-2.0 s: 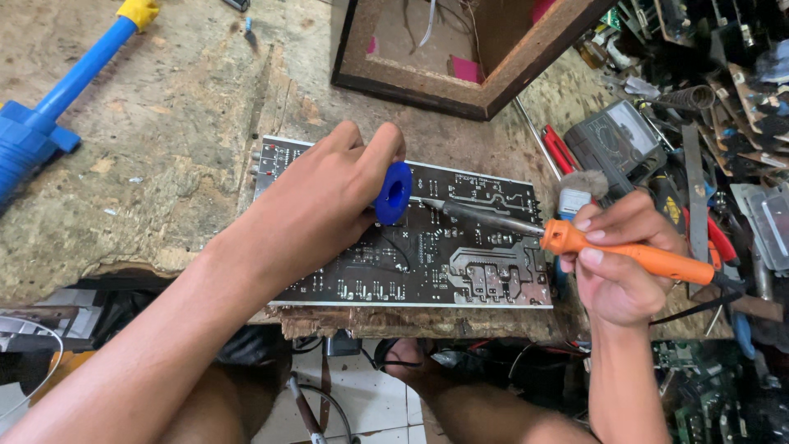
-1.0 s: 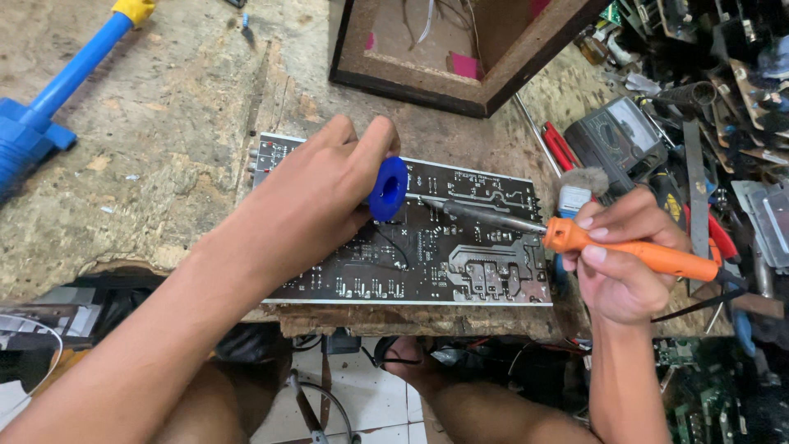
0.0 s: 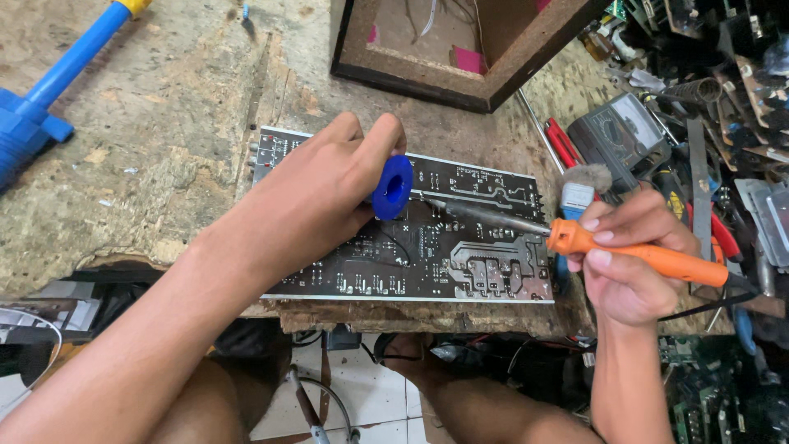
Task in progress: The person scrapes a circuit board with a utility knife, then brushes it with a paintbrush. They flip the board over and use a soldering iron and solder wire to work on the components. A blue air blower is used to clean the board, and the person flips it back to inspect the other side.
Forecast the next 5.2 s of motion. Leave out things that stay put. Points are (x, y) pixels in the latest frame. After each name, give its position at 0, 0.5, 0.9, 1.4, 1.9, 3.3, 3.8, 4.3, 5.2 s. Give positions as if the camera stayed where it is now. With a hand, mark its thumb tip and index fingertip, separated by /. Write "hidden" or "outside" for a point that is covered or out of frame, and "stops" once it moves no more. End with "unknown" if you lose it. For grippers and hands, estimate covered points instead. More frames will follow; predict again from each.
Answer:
blue spool of solder wire: (390, 187) (391, 187) (391, 187) (391, 186) (392, 188) (186, 91) (179, 104) stops
orange-handled soldering iron: (573, 238) (572, 244) (573, 243) (579, 241) (575, 240) (665, 228) (702, 226) (764, 212) outside
left hand: (362, 193)/(380, 170) (349, 194)/(379, 171) (349, 192)/(377, 169) (359, 191)/(379, 168) (362, 195)/(379, 169) (226, 124)/(151, 75) (161, 147)/(106, 16) (491, 168)/(480, 138) (549, 209)/(534, 169)
right hand: (596, 251)/(610, 245) (593, 260)/(601, 253) (598, 261)/(604, 254) (605, 258)/(611, 255) (602, 255)/(610, 253) (690, 248)/(698, 249) (723, 247)/(730, 248) (773, 217)/(788, 225) outside

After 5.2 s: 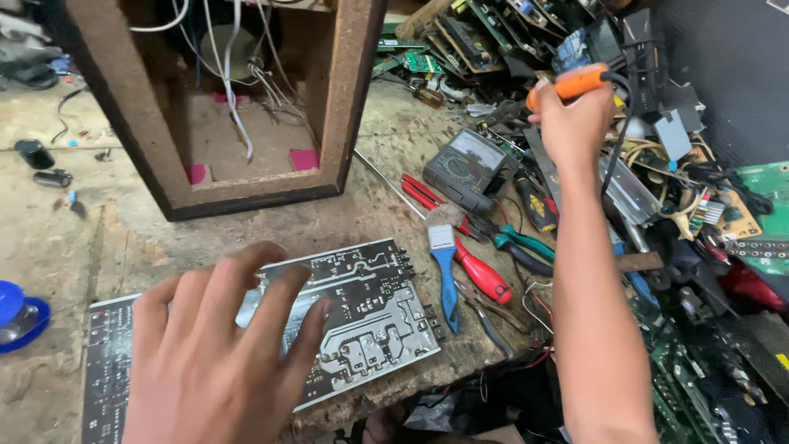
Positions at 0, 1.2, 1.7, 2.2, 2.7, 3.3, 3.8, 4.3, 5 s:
orange-handled soldering iron: (545, 95) (518, 134) (518, 134) (518, 134) (518, 134) (518, 134) (526, 119) (505, 142) (362, 275)
blue and yellow desoldering pump: hidden outside outside (228, 430) outside hidden outside outside outside
left hand: (328, 298)/(299, 272) outside outside (235, 413)/(243, 412) outside unknown
right hand: (543, 82)/(562, 83) (447, 161)/(447, 139) (382, 288)/(379, 251) (440, 402)/(453, 404) outside (564, 156)/(563, 153) (570, 102)/(573, 103) (609, 135)/(574, 132) (444, 243)/(447, 239)

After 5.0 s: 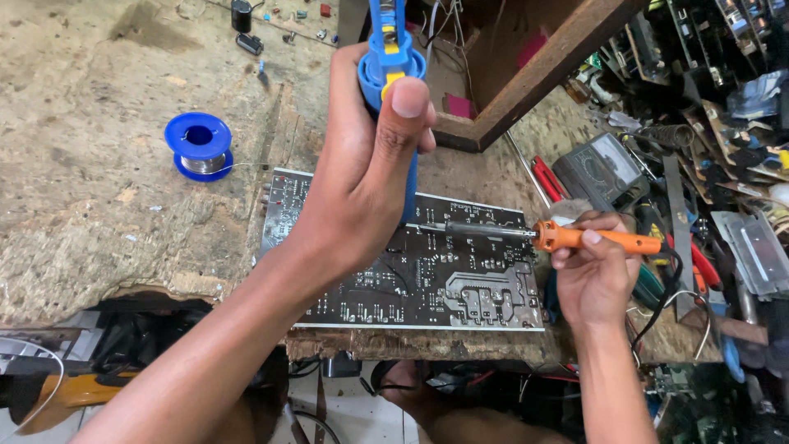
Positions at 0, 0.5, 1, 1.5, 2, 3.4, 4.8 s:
orange-handled soldering iron: (551, 236) (538, 238) (540, 236) (538, 241) (537, 249) (538, 255) outside
blue and yellow desoldering pump: (391, 76) (379, 82) (376, 80) (383, 83) (378, 82) (383, 102) (451, 187)
left hand: (404, 95)/(417, 84) (388, 96)/(406, 87) (383, 93)/(405, 80) (399, 96)/(410, 80) (399, 93)/(411, 77) (410, 99)/(416, 75) (446, 209)/(460, 164)
right hand: (587, 238)/(589, 235) (580, 238)/(582, 234) (584, 236)/(587, 234) (581, 242)/(585, 244) (579, 255)/(585, 246) (582, 261)/(586, 261) outside

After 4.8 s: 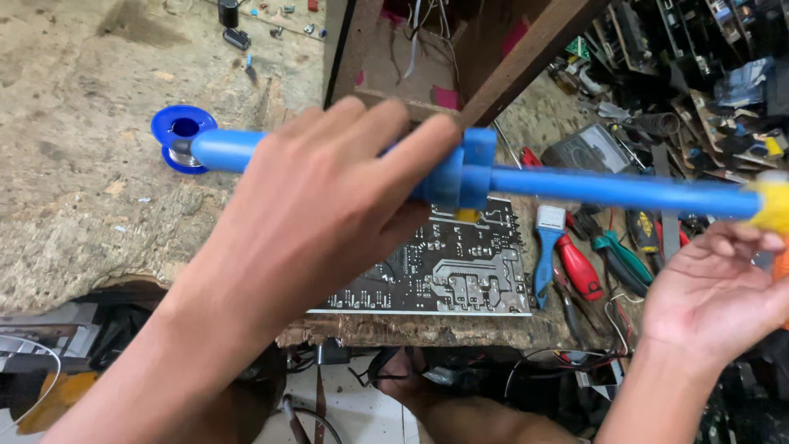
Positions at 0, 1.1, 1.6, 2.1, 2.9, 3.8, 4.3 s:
orange-handled soldering iron: (782, 261) (600, 352) (702, 315) (632, 231) (535, 250) (535, 265) (531, 283)
blue and yellow desoldering pump: (425, 166) hidden (419, 365) (396, 26) (350, 69) (351, 93) (356, 108)
left hand: (422, 189)/(432, 143) (446, 370)/(443, 412) (444, 336)/(435, 364) (452, 26)/(437, 40) (380, 64)/(379, 65) (376, 82)/(377, 68) (380, 86)/(387, 97)
right hand: outside (597, 396)/(596, 409) (766, 423)/(720, 383) (662, 248)/(664, 251) (561, 252)/(562, 252) (563, 275)/(573, 270) (555, 313)/(563, 297)

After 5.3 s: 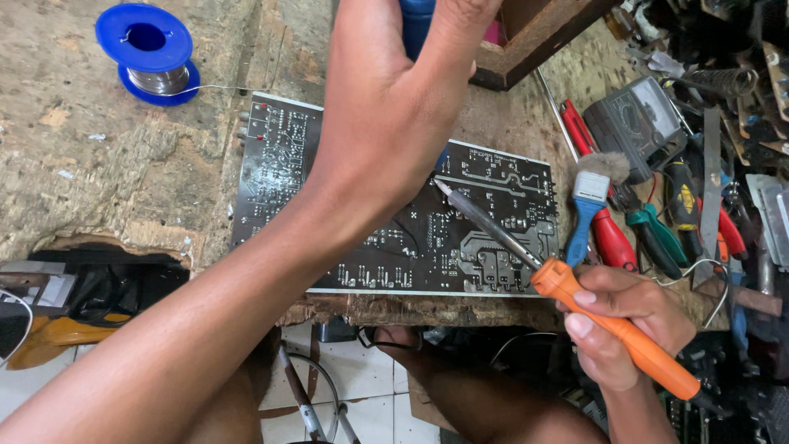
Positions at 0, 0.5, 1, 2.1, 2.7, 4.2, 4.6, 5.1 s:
orange-handled soldering iron: (557, 281) (557, 280) (553, 279) (780, 256) (650, 314) (576, 259) stops
blue and yellow desoldering pump: (418, 22) (438, 37) hidden (425, 337) (394, 404) outside outside outside
left hand: outside outside/(467, 32) unknown
right hand: (577, 314)/(580, 321) (575, 313)/(584, 325) (576, 309)/(574, 310) outside/(788, 310) (680, 423)/(659, 414) (621, 278)/(621, 270) stops

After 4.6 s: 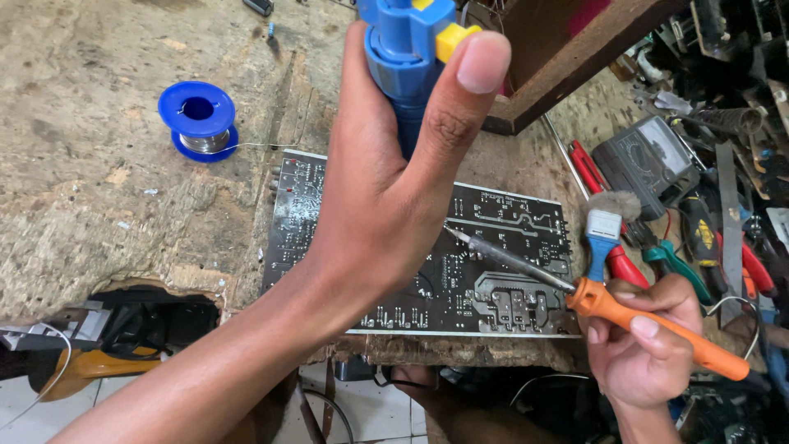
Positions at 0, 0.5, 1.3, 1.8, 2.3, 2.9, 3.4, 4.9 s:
orange-handled soldering iron: (592, 298) (593, 299) (584, 316) (582, 317) (578, 318) (680, 302) outside (766, 292)
blue and yellow desoldering pump: (406, 68) (407, 74) (421, 98) (438, 92) (424, 112) (429, 32) (461, 347) hidden
left hand: (474, 62)/(450, 52) (467, 69)/(449, 37) (428, 89)/(420, 58) (369, 42)/(382, 35) (430, 104)/(442, 88) unknown
right hand: (640, 322)/(640, 313) (640, 323)/(642, 314) (627, 353)/(625, 333) (618, 355)/(609, 335) (617, 355)/(611, 338) (727, 350)/(733, 325) outside outside

